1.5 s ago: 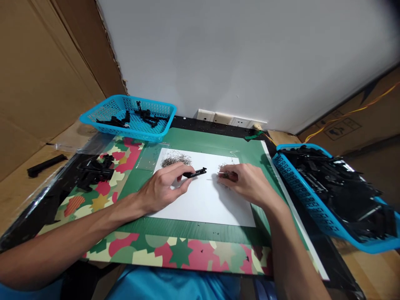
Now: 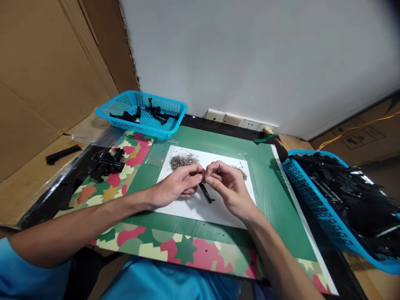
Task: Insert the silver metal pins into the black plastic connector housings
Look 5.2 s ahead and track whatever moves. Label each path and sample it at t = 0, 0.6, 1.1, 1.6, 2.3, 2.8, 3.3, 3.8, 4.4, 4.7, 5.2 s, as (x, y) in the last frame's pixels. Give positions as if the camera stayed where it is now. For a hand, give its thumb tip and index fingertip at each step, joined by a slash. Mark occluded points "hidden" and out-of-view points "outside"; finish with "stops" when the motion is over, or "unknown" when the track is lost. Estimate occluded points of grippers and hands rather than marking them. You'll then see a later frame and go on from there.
black plastic connector housing: (204, 191) (202, 178) (197, 174) (202, 176) (202, 177) (202, 179) (203, 180) (205, 182) (205, 182) (205, 181) (206, 176)
thin metal insertion tool: hidden hidden hidden (218, 173) (215, 177) (213, 179) (221, 171) (230, 162) (223, 165) (222, 166) hidden
left hand: (206, 175)/(203, 181) (202, 171)/(200, 175) (201, 174)/(200, 176) (203, 181)/(202, 177) (204, 183)/(203, 181) (203, 187)/(202, 184) (203, 189)/(202, 186) (203, 191)/(202, 190) (202, 192)/(201, 191) (202, 191)/(200, 190) (202, 185)/(201, 179)
right hand: (205, 177)/(208, 179) (205, 171)/(205, 176) (205, 173)/(206, 178) (215, 174)/(214, 179) (218, 176)/(213, 182) (217, 178)/(215, 188) (227, 170)/(217, 169) (222, 163)/(223, 169) (214, 168)/(217, 174) (213, 168)/(216, 174) (231, 160)/(223, 160)

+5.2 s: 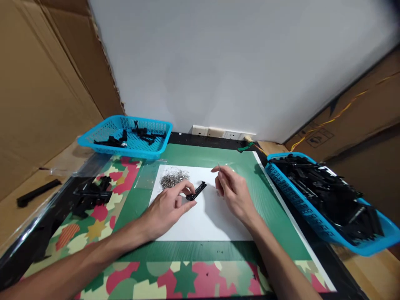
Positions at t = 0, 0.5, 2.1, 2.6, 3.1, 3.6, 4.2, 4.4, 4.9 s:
black plastic connector housing: (146, 138) (146, 138) (146, 138) (149, 139) (131, 111) (169, 161) (177, 170) (178, 170) (180, 176)
left hand: (194, 201)/(193, 195) (193, 193)/(192, 187) (169, 156)/(176, 152) (156, 144)/(154, 140) (140, 113)/(138, 113) (175, 170)/(176, 167) (176, 179)/(180, 184) (178, 182)/(181, 188) (185, 186)/(183, 190)
right hand: (218, 173)/(211, 173) (210, 182)/(204, 181) (220, 171)/(218, 160) (221, 176)/(214, 172) (216, 181)/(212, 183) (191, 187)/(190, 190) (191, 188)/(189, 191) (195, 181)/(194, 184) (187, 188)/(188, 191)

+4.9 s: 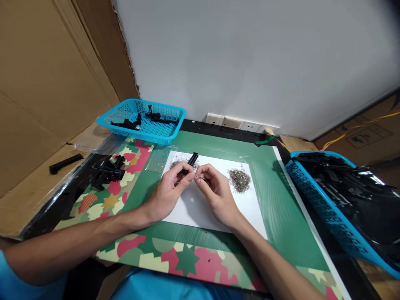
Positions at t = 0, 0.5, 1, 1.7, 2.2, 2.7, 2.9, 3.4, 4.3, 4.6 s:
black plastic connector housing: (190, 163) (192, 167) (192, 166) (192, 166) (198, 168) (199, 172) (199, 171) (199, 173) (202, 174) (207, 178)
thin metal insertion tool: (201, 178) (203, 177) (206, 189) (214, 188) (215, 195) (214, 204) (214, 204) (213, 206) (220, 197) (218, 198)
left hand: (194, 174)/(192, 177) (198, 175)/(194, 178) (197, 175)/(194, 176) (198, 177)/(195, 178) (196, 178)/(196, 157) (192, 186)/(200, 160) (191, 185)/(198, 158) (191, 186)/(199, 159) (194, 189)/(203, 168) (198, 189)/(207, 177)
right hand: (196, 176)/(197, 179) (203, 177)/(200, 178) (203, 178)/(199, 178) (203, 179)/(202, 181) (206, 178)/(205, 180) (205, 186)/(200, 188) (205, 186)/(199, 187) (205, 187)/(199, 188) (202, 188)/(199, 185) (208, 184)/(204, 188)

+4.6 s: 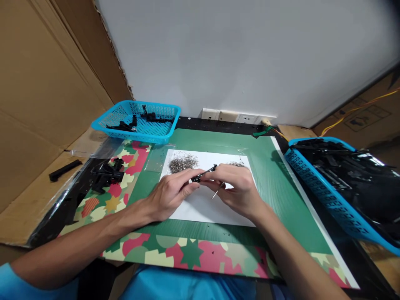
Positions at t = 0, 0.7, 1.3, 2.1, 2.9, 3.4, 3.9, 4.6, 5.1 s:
black plastic connector housing: (204, 173) (204, 178) (204, 181) (204, 183) (200, 183) (196, 168) (199, 166) (195, 159) (192, 159)
thin metal insertion tool: (217, 192) (214, 175) (212, 164) (211, 164) (207, 170) hidden hidden hidden hidden
left hand: (197, 185)/(205, 173) (197, 185)/(199, 179) (197, 186)/(199, 183) (198, 187)/(201, 183) (197, 187)/(199, 186) (191, 173)/(190, 168) (194, 175)/(200, 170) (199, 178)/(201, 173) (195, 173)/(196, 174)
right hand: (206, 179)/(203, 183) (214, 173)/(210, 177) (202, 169)/(206, 175) (204, 168)/(205, 175) (203, 175)/(203, 187) (241, 155)/(236, 160) (230, 168)/(228, 175) (203, 168)/(204, 171) (200, 170)/(202, 172)

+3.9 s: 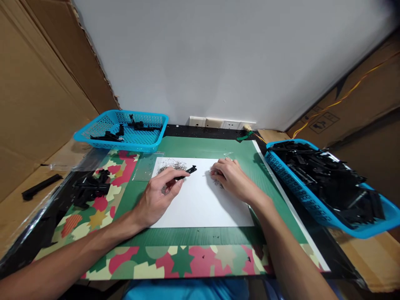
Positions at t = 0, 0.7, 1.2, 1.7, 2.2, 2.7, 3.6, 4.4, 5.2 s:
black plastic connector housing: (186, 172) (182, 166) (180, 166) (182, 167) (180, 166) (188, 182) (191, 189) stops
thin metal insertion tool: hidden hidden hidden hidden (189, 180) (211, 171) (203, 181) (201, 181) (212, 164)
left hand: (182, 182)/(187, 176) (187, 184)/(188, 179) (183, 180)/(183, 180) (184, 180)/(186, 182) (182, 177)/(186, 178) (189, 188)/(190, 183) (191, 196)/(191, 194) stops
right hand: (217, 172)/(215, 179) (189, 174)/(191, 177) (186, 177)/(189, 178) (187, 177)/(189, 180) (190, 180)/(182, 178) (203, 170)/(203, 171) (204, 183)/(198, 183) (202, 183)/(196, 186) (207, 167)/(208, 170)

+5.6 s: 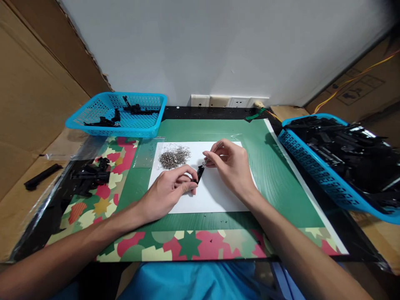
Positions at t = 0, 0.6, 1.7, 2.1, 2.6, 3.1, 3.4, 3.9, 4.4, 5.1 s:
black plastic connector housing: (199, 173) (199, 174) (222, 149) (364, 110) hidden hidden hidden hidden hidden hidden
black plastic connector housing: hidden hidden hidden hidden hidden hidden hidden hidden (146, 111) (132, 88)
left hand: (197, 183)/(196, 182) (194, 184)/(195, 182) (186, 172)/(185, 153) (192, 180)/(198, 166) (191, 181)/(201, 179) (172, 158)/(178, 160) (160, 145)/(165, 145) (121, 120)/(127, 118) (150, 113)/(148, 107) (134, 91)/(139, 90)
right hand: (204, 152)/(212, 157) (201, 155)/(209, 161) (234, 151)/(230, 153) (368, 114)/(372, 113) (364, 96)/(365, 102) (241, 136)/(238, 137) (240, 141)/(237, 146) (235, 146)/(236, 152) (238, 163)/(240, 168) (228, 164)/(225, 164)

